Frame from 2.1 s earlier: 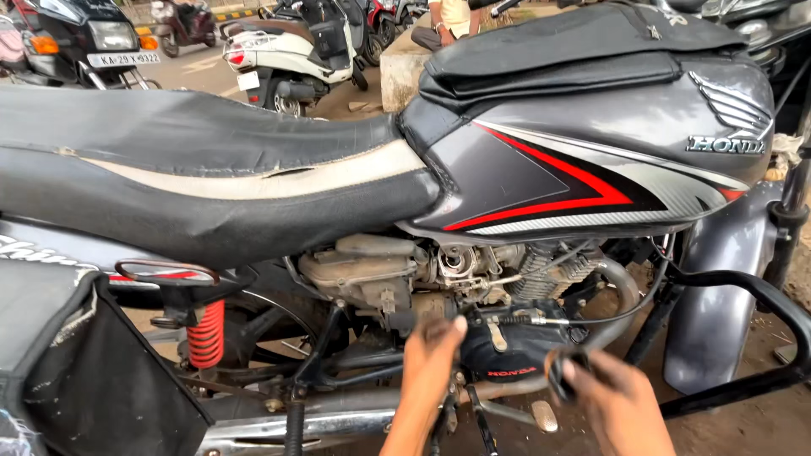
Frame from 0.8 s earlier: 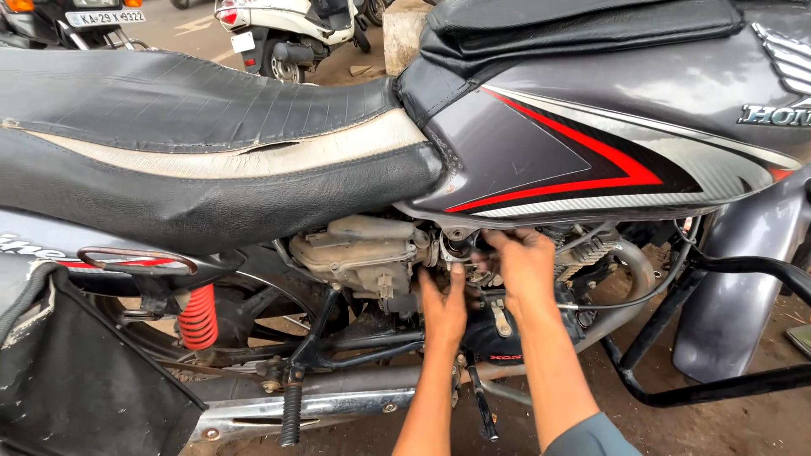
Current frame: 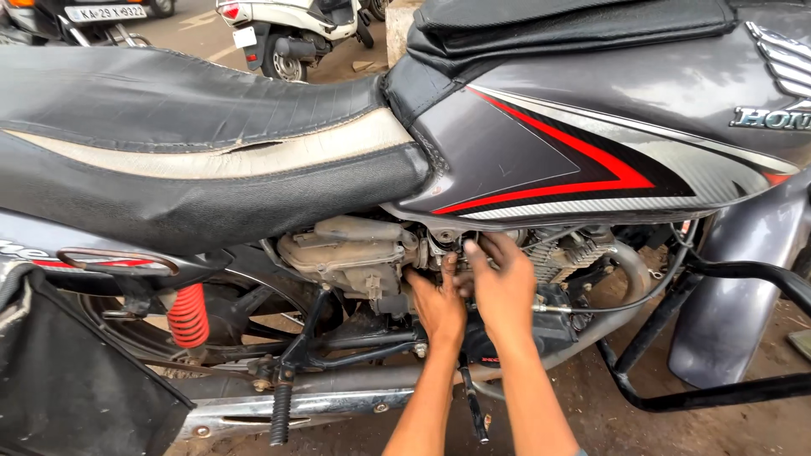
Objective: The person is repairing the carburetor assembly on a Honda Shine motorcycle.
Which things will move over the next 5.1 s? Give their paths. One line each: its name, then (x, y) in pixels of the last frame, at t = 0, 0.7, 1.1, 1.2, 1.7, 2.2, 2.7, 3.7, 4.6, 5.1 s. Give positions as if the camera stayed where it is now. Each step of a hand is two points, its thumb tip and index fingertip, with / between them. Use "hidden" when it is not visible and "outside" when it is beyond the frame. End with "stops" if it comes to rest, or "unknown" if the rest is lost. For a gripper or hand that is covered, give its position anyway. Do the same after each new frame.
black carburetor diaphragm with slide: (447, 241) (449, 250) (446, 247) (446, 250) (447, 254) (458, 252) stops
left hand: (453, 255)/(409, 263) (458, 264)/(411, 269) (458, 261)/(415, 276) (459, 262)/(418, 272) (438, 276)/(426, 270) (445, 251)/(429, 244) (437, 253)/(431, 242) (430, 245)/(436, 255) stops
right hand: (471, 248)/(474, 237) (468, 283)/(469, 238) (469, 278)/(469, 240) (466, 284)/(461, 244) (485, 281)/(486, 248) (473, 241)/(478, 249) (476, 248)/(477, 251) (476, 240)/(470, 250) (466, 248)/(475, 241) (475, 246)/(478, 245)

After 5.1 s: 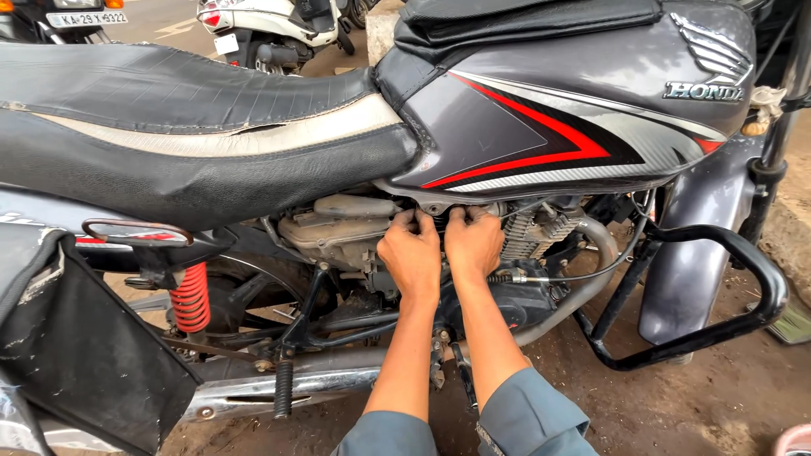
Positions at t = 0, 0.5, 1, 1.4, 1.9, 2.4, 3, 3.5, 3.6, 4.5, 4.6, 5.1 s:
left hand: (420, 213)/(419, 215) (415, 209)/(416, 209) (418, 214)/(414, 211) (425, 217)/(418, 208) (433, 219)/(427, 207) (428, 220)/(421, 214) (425, 225)/(413, 214) (429, 232)/(408, 209) (432, 230)/(407, 205) (440, 235)/(413, 203) stops
right hand: (457, 210)/(460, 211) (449, 219)/(461, 217) (453, 218)/(460, 214) (474, 232)/(471, 216) (462, 244)/(467, 209) (457, 246)/(461, 204) (452, 247)/(451, 226) (448, 249)/(449, 207) (449, 249)/(451, 207) (460, 246)/(466, 205) (463, 245)/(468, 205) (477, 253)/(479, 206)

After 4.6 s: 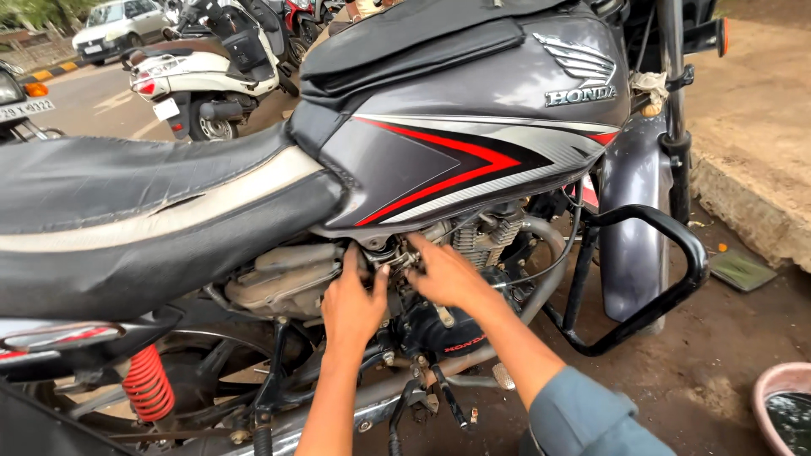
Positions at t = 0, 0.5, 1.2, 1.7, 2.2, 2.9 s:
left hand: (385, 270)/(354, 243) (384, 266)/(362, 251) (382, 281)/(367, 257) (446, 399)/(426, 380) (470, 424)/(456, 402) (473, 416)/(457, 402)
right hand: (409, 275)/(407, 235) (423, 279)/(416, 234) (411, 291)/(400, 242) (556, 380)/(556, 363) outside/(645, 455) outside

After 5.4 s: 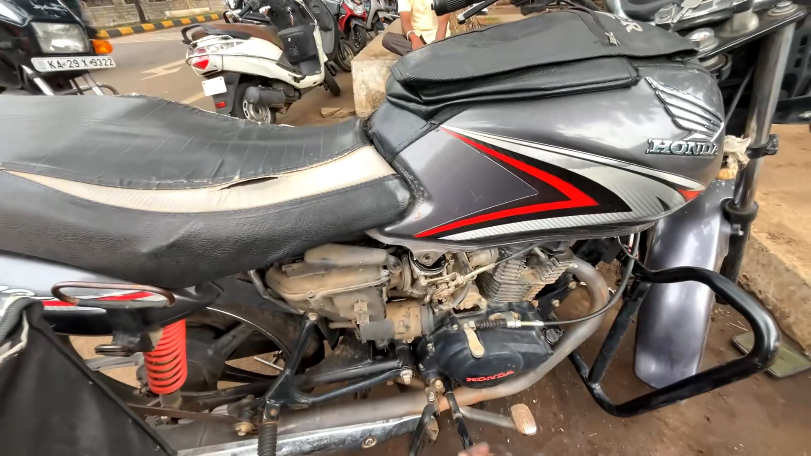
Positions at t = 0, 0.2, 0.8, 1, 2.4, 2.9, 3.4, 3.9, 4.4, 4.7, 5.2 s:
long metal coil spring: hidden hidden (474, 266) (476, 268) (477, 273) (453, 279) (458, 267) (456, 268) (460, 270) stops
round metal carburetor cap: hidden (455, 433) (428, 313) (416, 305) (428, 316) (424, 314) (420, 315) (448, 315) (455, 302) (462, 304) (498, 278)

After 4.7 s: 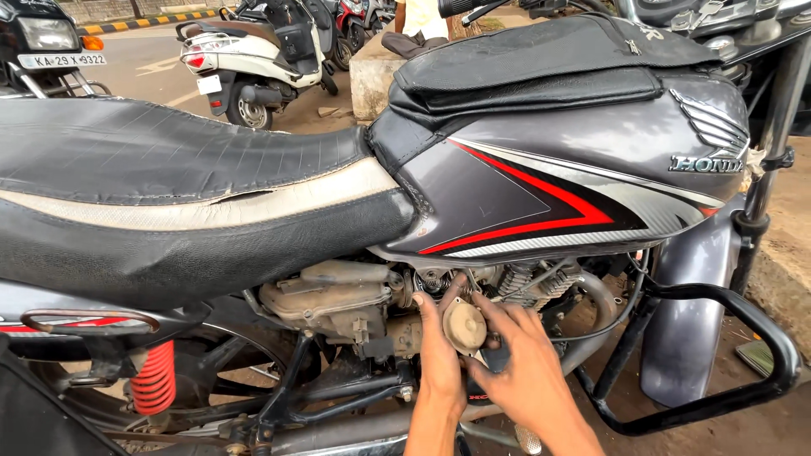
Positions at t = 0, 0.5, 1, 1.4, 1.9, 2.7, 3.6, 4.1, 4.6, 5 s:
long metal coil spring: (454, 289) (459, 291) (436, 298) (436, 295) (434, 286) hidden hidden hidden hidden hidden
round metal carburetor cap: (464, 326) (504, 294) (478, 293) (471, 294) (464, 292) (457, 289) (452, 292) (442, 293) (439, 289) (434, 294)
left hand: (413, 296)/(466, 278) (412, 303)/(457, 276) (412, 309)/(457, 275) (427, 294)/(449, 276) (418, 304)/(410, 284) (446, 329)/(434, 325) (452, 333)/(439, 321) (435, 318)/(427, 312) (419, 307)/(413, 291) (438, 304)/(419, 291)
right hand: (471, 363)/(477, 290) (497, 325)/(507, 283) (473, 326)/(482, 281) (465, 324)/(480, 279) (446, 314)/(479, 281) (446, 311)/(472, 277) (448, 313)/(467, 273) (439, 316)/(455, 277) (432, 310)/(452, 282) (450, 310)/(453, 289)

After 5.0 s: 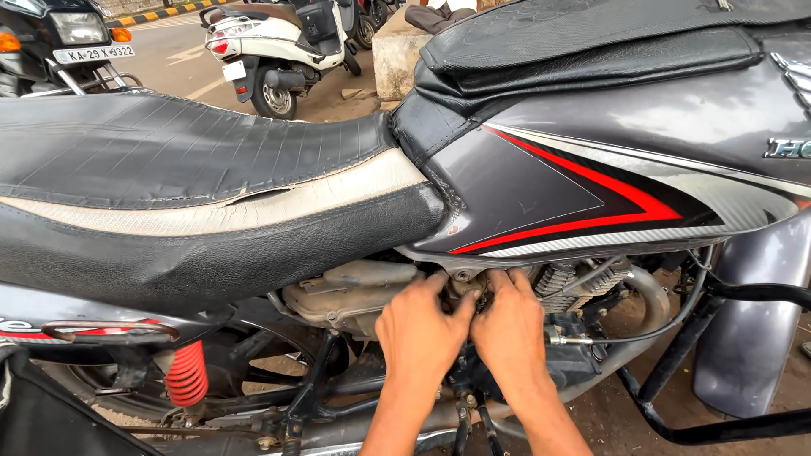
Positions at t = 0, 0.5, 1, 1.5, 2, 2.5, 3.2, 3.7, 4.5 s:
round metal carburetor cap: (466, 284) (478, 282) (473, 281) (472, 280) (484, 288) (480, 284) (479, 289) (468, 291) hidden
left hand: (471, 296)/(449, 281) (471, 289)/(450, 283) (470, 289)/(443, 298) (471, 286)/(447, 299) (479, 291)/(458, 298) (479, 292)/(453, 300) (475, 297)/(449, 306) (450, 342)/(468, 290) (431, 339)/(461, 293)
right hand: (483, 301)/(487, 278) (474, 307)/(489, 283) (476, 303)/(486, 276) (473, 306)/(487, 275) (482, 310)/(498, 280) (482, 306)/(495, 275) (484, 310)/(495, 280) (476, 314)/(488, 281) (508, 369)/(513, 337)

